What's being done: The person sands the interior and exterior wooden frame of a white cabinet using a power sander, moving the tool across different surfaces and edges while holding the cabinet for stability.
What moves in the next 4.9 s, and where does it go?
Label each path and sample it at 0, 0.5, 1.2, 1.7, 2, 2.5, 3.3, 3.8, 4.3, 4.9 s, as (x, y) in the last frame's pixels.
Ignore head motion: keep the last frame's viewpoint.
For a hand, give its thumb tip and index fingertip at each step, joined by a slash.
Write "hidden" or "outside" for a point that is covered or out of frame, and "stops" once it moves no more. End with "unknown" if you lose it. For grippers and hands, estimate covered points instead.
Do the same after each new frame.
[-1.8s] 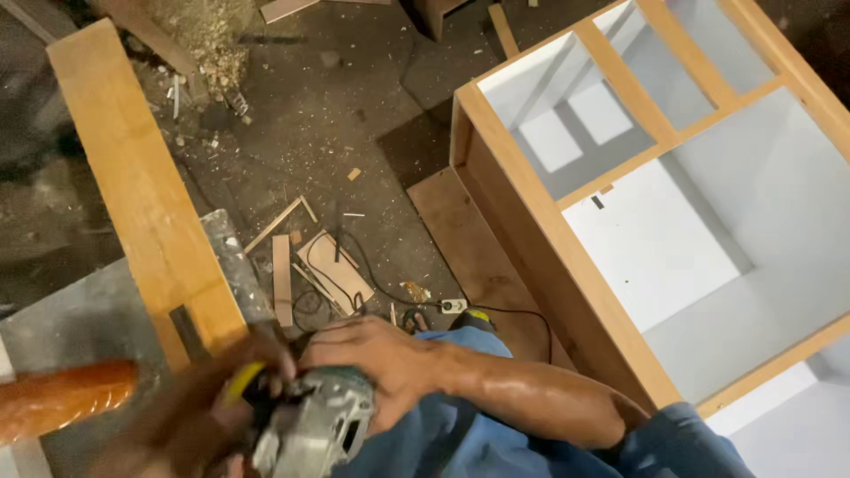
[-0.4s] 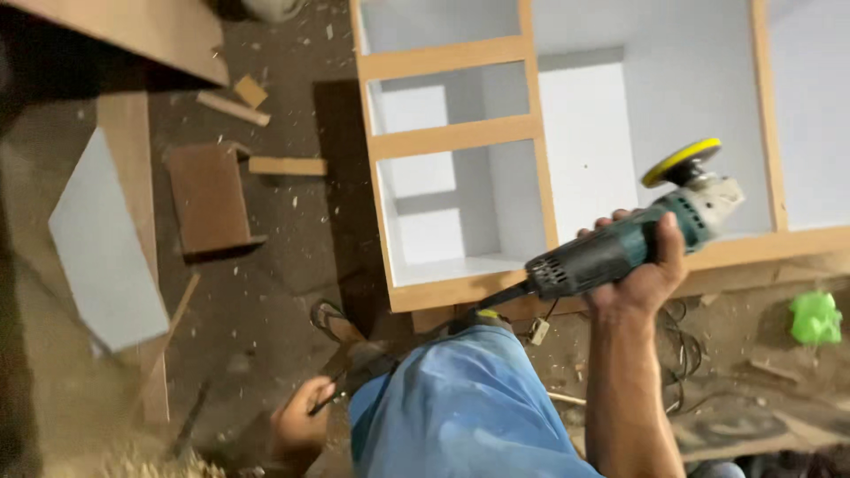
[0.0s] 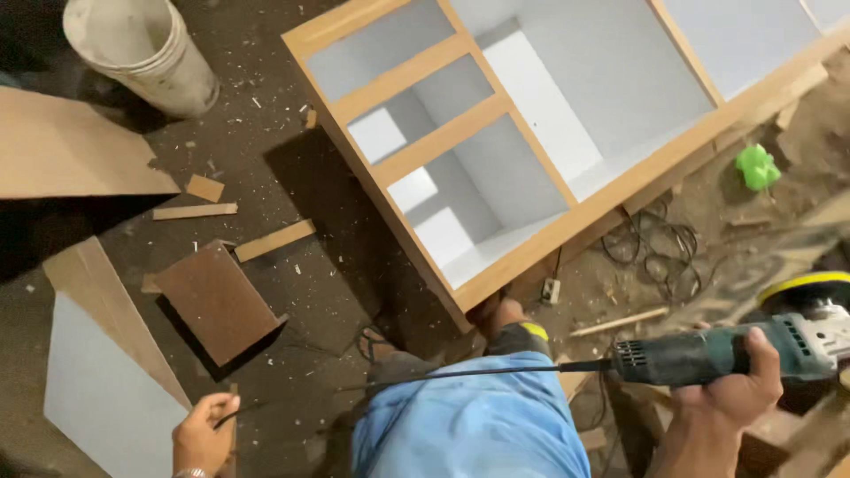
teal power sander with yellow disc and black cord: (737, 351) outside outside outside outside (469, 270) (414, 199) (424, 197) (455, 179) (435, 188)
left hand: (231, 404)/(230, 402) (281, 393)/(271, 404) outside (232, 415)/(226, 434) (213, 353)/(209, 363) (227, 261)/(222, 276) (186, 191)/(184, 218) (231, 162)/(230, 178) (214, 161)/(211, 174) (228, 154)/(225, 169)
right hand: (758, 340)/(733, 337) outside outside outside (543, 464)/outside (494, 246)/(468, 248) (432, 185)/(411, 186) (439, 180)/(420, 183) (471, 161)/(451, 165) (450, 170)/(430, 173)

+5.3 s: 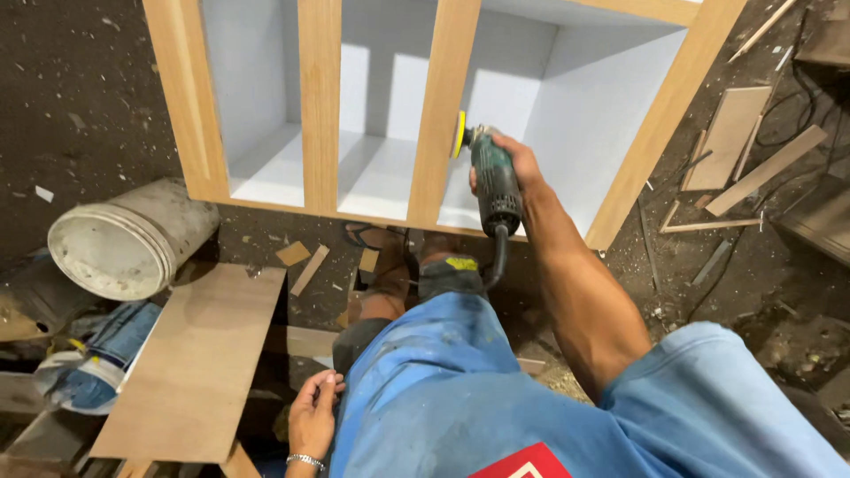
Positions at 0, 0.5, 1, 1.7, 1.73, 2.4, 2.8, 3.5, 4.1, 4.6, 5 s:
teal power sander with yellow disc and black cord: (493, 173) (485, 224) (481, 246) (480, 246) (481, 245) (484, 250) (483, 253) (487, 249) (482, 240) (489, 231) (486, 217)
left hand: (330, 377)/(337, 375) (329, 382)/(336, 379) (339, 392)/(345, 387) (342, 398)/(350, 394) (342, 398)/(350, 394) (345, 394)/(352, 389) stops
right hand: (490, 140)/(470, 159) (482, 189)/(462, 211) (479, 215)/(461, 231) (478, 214)/(458, 235) (480, 212)/(460, 230) (485, 219)/(465, 234) (481, 222)/(456, 234) (490, 218)/(468, 230) (483, 208)/(463, 221) (490, 197)/(470, 220) (484, 183)/(467, 201)

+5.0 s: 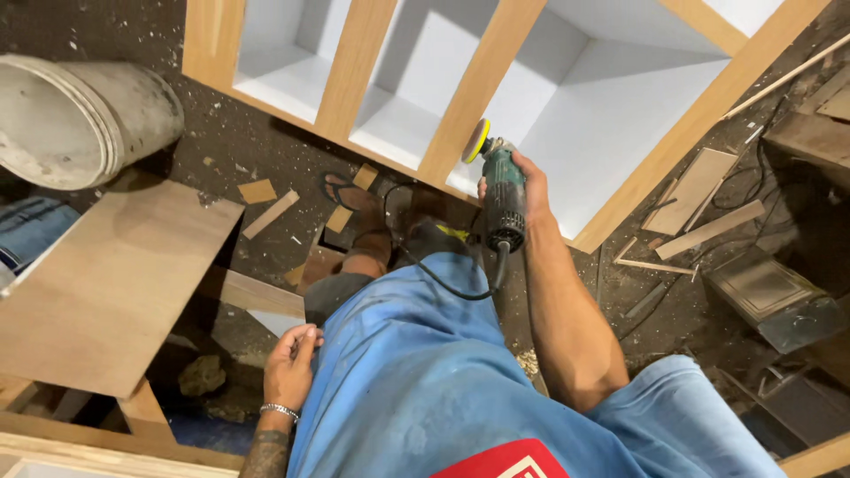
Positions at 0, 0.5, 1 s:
teal power sander with yellow disc and black cord: (502, 185) (551, 99) (563, 80)
right hand: (510, 150)/(487, 164) (566, 57)/(536, 76) (579, 37)/(551, 57)

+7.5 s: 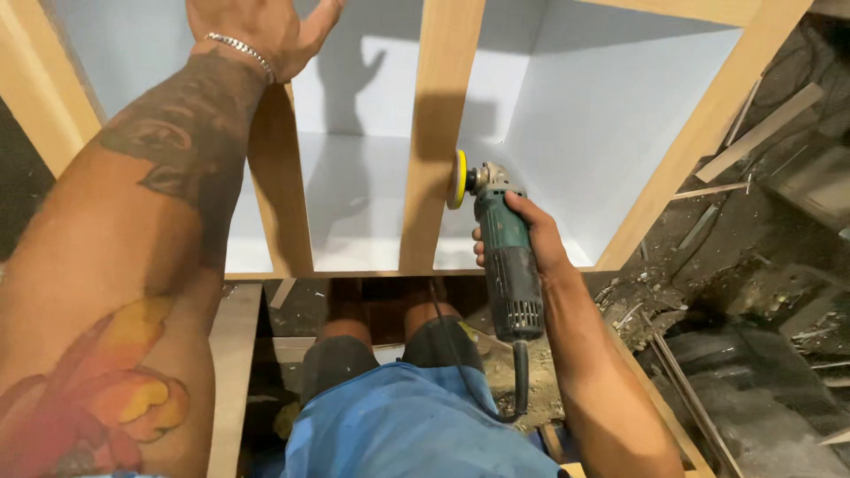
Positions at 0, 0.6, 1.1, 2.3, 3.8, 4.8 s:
teal power sander with yellow disc and black cord: (503, 242) (523, 157) (506, 199) (530, 136) (542, 129) (538, 137)
right hand: (506, 193)/(477, 221) (531, 97)/(494, 126) (510, 145)/(480, 172) (538, 66)/(498, 103) (551, 52)/(508, 93) (547, 61)/(504, 106)

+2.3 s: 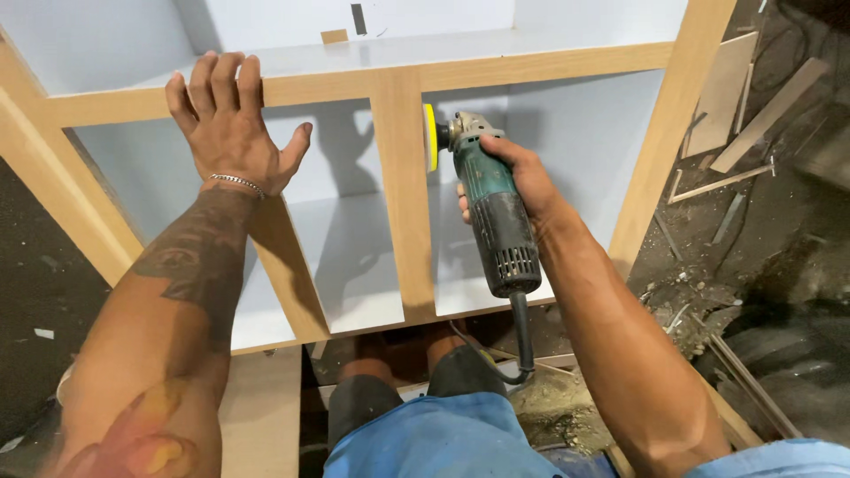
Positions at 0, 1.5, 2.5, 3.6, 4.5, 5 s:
teal power sander with yellow disc and black cord: (489, 194) (494, 190) (493, 195) (480, 239) (498, 196) (466, 190)
left hand: (306, 129)/(251, 65) (307, 134)/(251, 72) (305, 132)/(249, 67) (301, 132)/(247, 67) (300, 123)/(252, 93) (300, 113)/(251, 99)
right hand: (481, 139)/(458, 170) (486, 129)/(461, 163) (485, 135)/(461, 173) (475, 188)/(457, 222) (467, 191)/(528, 174) (449, 186)/(489, 155)

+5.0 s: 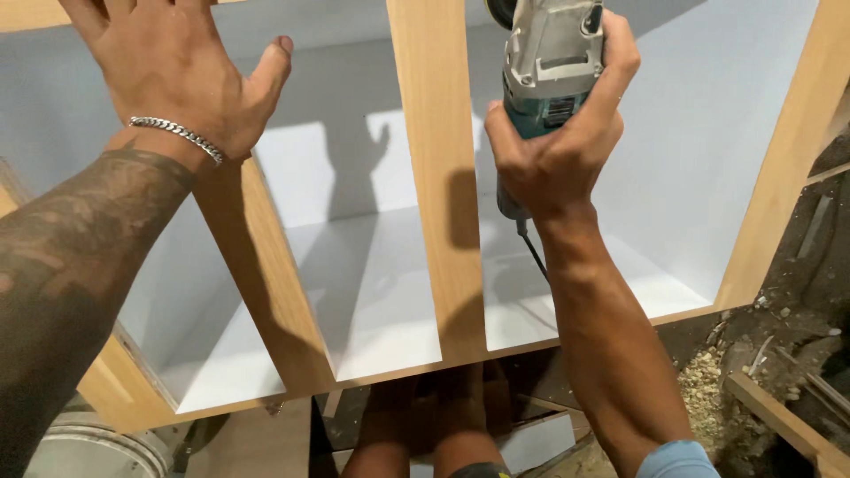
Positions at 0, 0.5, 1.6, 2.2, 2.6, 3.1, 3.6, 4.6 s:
teal power sander with yellow disc and black cord: (545, 106) (534, 96) (534, 108) (533, 110) (538, 107) (663, 82) (538, 101) (675, 77)
left hand: (282, 34)/(210, 9) (289, 40)/outside (294, 40)/outside (286, 39)/outside (289, 39)/outside (291, 41)/outside (279, 43)/outside (259, 52)/outside
right hand: (512, 110)/(591, 21) (500, 105)/(574, 14) (498, 116)/(583, 41) (494, 116)/(587, 51) (503, 114)/(591, 45) (617, 78)/(716, 34) (500, 108)/(588, 39) (632, 87)/(744, 27)

